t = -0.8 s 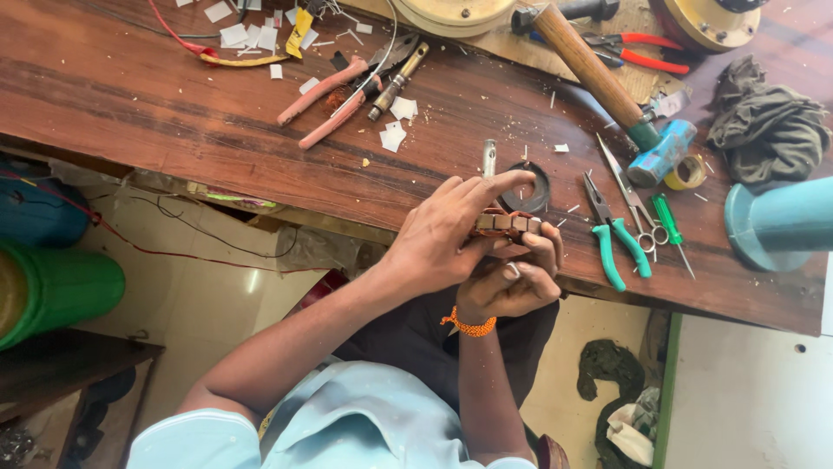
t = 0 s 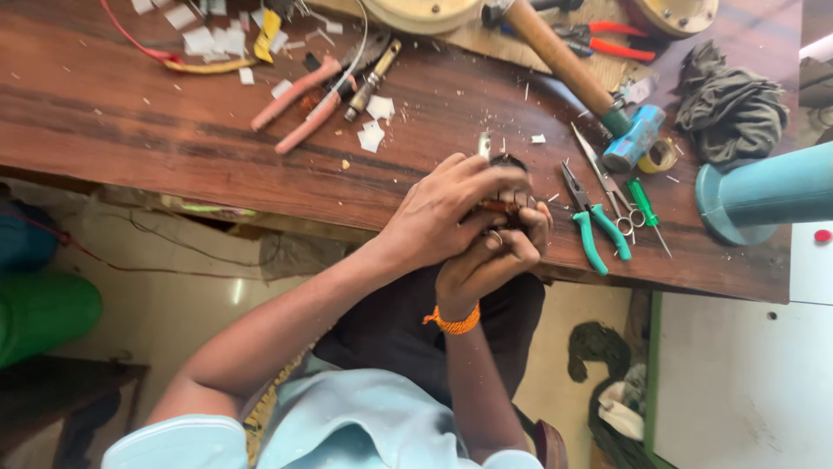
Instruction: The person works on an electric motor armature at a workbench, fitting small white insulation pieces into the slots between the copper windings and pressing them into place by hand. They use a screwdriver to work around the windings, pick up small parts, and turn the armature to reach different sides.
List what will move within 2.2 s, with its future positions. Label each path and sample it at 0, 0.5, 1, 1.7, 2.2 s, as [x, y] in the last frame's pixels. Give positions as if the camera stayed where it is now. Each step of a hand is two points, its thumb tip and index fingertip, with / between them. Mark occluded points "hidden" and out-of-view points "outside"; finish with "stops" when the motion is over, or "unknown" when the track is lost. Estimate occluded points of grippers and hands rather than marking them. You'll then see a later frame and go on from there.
motor armature with copper windings and metal shaft: [504, 206] [468, 205] [460, 200] [465, 215] [560, 177]
left hand: [496, 217]/[523, 177] [451, 219]/[462, 203] [443, 212]/[453, 202] [455, 242]/[453, 151] [555, 178]/[569, 162]
right hand: [496, 233]/[503, 230] [469, 240]/[478, 236] [463, 241]/[473, 237] [464, 252]/[475, 250] [572, 216]/[575, 208]

